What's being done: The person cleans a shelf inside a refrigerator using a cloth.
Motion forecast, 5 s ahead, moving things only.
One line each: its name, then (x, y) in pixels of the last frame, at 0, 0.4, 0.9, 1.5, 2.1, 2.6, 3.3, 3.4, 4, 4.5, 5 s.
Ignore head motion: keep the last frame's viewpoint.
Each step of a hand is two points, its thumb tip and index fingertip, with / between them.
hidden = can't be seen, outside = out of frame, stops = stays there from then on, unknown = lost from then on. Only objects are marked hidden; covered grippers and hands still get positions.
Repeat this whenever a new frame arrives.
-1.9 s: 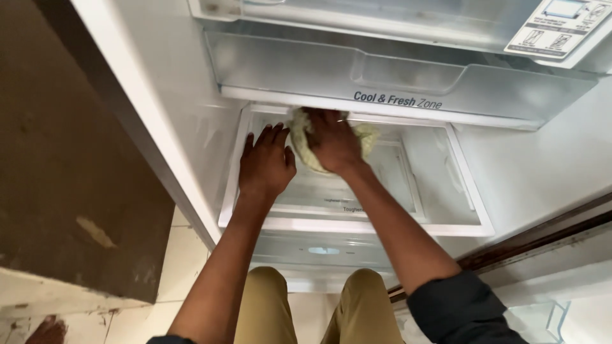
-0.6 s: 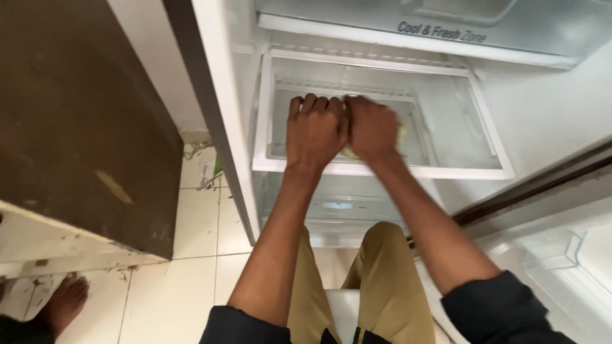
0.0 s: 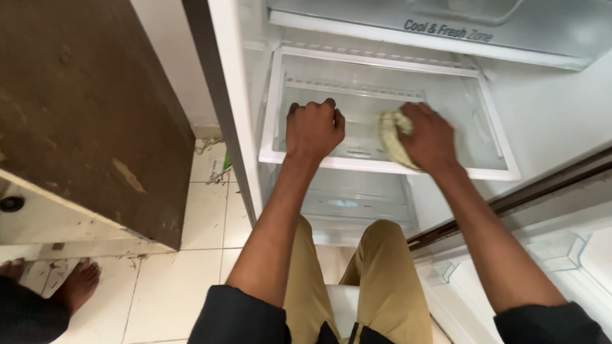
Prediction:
light green checked cloth: (409, 140) (478, 148) (350, 145) (444, 152) (395, 129) (456, 121) (378, 127) (416, 129) (462, 137) (463, 128) (342, 94)
left hand: (333, 111)/(327, 122) (337, 117)/(323, 126) (324, 100)/(315, 109) (310, 101)/(303, 107) (306, 109)/(300, 103) (319, 107)/(310, 97) (323, 109)/(313, 85) (324, 106)/(313, 83) (324, 108)/(314, 83) (327, 110)/(316, 90) (321, 106)/(316, 95)
right hand: (401, 128)/(402, 111) (467, 141)/(479, 117) (330, 144)/(333, 110) (429, 153)/(432, 115) (376, 124)/(373, 95) (442, 119)/(448, 88) (369, 137)/(361, 96) (408, 135)/(403, 96) (450, 138)/(455, 106) (451, 127)/(461, 97) (329, 86)/(335, 92)

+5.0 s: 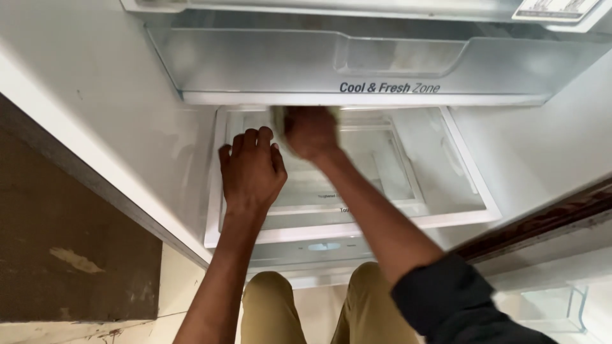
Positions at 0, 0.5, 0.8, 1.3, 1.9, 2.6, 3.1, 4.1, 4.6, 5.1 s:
light green checked cloth: (302, 126) (396, 129) (436, 130) (304, 135) (347, 144) (387, 157) (340, 188) (283, 180) (286, 186) (339, 175)
left hand: (274, 149)/(268, 137) (266, 149)/(261, 151) (266, 148)/(262, 148) (257, 148)/(258, 128) (282, 161)/(278, 142) (276, 147)/(274, 138) (282, 138)/(268, 139) (252, 128)/(249, 125) (265, 146)/(258, 135) (376, 193)/(372, 160)
right hand: (286, 121)/(296, 124) (386, 128)/(383, 95) (420, 124)/(433, 99) (288, 133)/(292, 112) (338, 154)/(326, 126) (367, 159)/(374, 120) (326, 197)/(314, 151) (261, 187)/(255, 150) (311, 160)/(293, 138) (403, 155)/(402, 127)

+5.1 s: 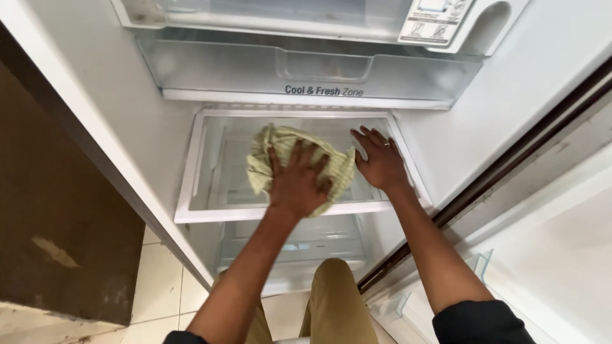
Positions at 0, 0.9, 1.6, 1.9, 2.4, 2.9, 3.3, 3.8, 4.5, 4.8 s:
light green checked cloth: (298, 167) (268, 175) (228, 185) (224, 168) (299, 138) (307, 139) (233, 132) (219, 135) (214, 129) (242, 132)
left hand: (329, 181)/(326, 155) (303, 182)/(288, 153) (260, 189)/(246, 159) (256, 172)/(241, 142) (327, 131)/(313, 126) (326, 132)/(319, 127) (261, 128)/(257, 110) (243, 123)/(242, 110) (249, 115)/(242, 109) (279, 122)/(264, 108)
right hand: (356, 154)/(354, 131) (356, 151)/(360, 133) (354, 155)/(358, 137) (352, 156)/(355, 136) (352, 156)/(357, 135) (358, 155)/(364, 135) (356, 154)/(361, 136) (363, 154)/(367, 139) stops

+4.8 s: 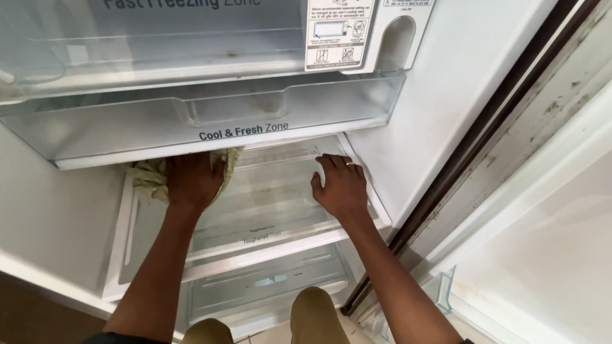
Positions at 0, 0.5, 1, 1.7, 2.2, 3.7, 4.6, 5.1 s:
light green checked cloth: (186, 174) (215, 169) (219, 168) (239, 168) (147, 188) (264, 178) (188, 192) (220, 185)
left hand: (226, 157)/(209, 145) (260, 148)/(244, 138) (271, 146)/(251, 133) (294, 152)/(276, 131) (180, 171)/(164, 156) (231, 162)/(208, 148) (203, 174)/(205, 152) (239, 162)/(223, 145)

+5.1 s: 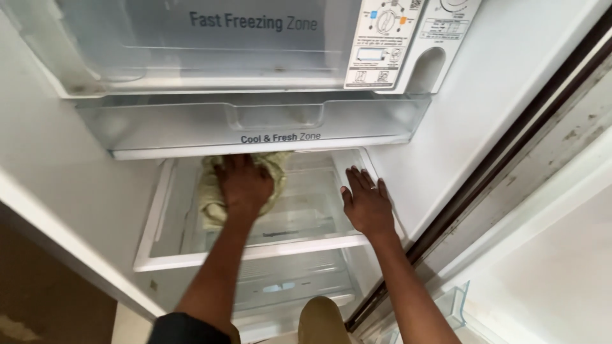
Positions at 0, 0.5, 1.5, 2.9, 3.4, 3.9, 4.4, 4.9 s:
light green checked cloth: (243, 187) (311, 182) (196, 203) (240, 206) (259, 199) (235, 213) (246, 217) (250, 197)
left hand: (263, 167)/(249, 150) (327, 177)/(323, 156) (215, 186)/(199, 165) (255, 194)/(242, 171) (276, 190)/(279, 174) (261, 202)/(248, 183) (271, 207)/(257, 188) (273, 185)/(252, 177)
right hand: (345, 190)/(350, 171) (350, 192)/(356, 173) (337, 196)/(352, 175) (342, 196)/(346, 177) (341, 198)/(346, 181) stops

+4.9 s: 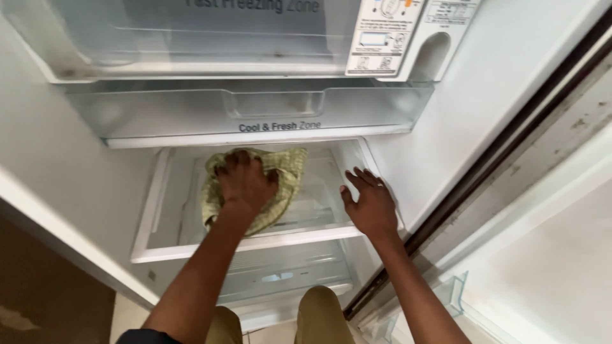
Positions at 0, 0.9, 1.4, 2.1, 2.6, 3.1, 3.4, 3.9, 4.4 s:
light green checked cloth: (251, 186) (245, 185) (327, 165) (198, 166) (324, 162) (334, 188) (321, 207) (206, 214) (314, 203)
left hand: (274, 173)/(253, 165) (267, 172)/(245, 152) (340, 159)/(333, 141) (277, 142)/(262, 137) (354, 148)/(342, 146) (366, 202)/(368, 181) (358, 215)/(360, 197) (231, 211)/(230, 182) (343, 198)/(335, 172)
right hand: (344, 187)/(347, 172) (342, 188)/(345, 174) (345, 190)/(347, 179) (347, 186)/(346, 174) (351, 184)/(354, 166) (363, 178)/(363, 170) (367, 176)/(363, 173) (364, 174)/(359, 170) (355, 174)/(351, 171)

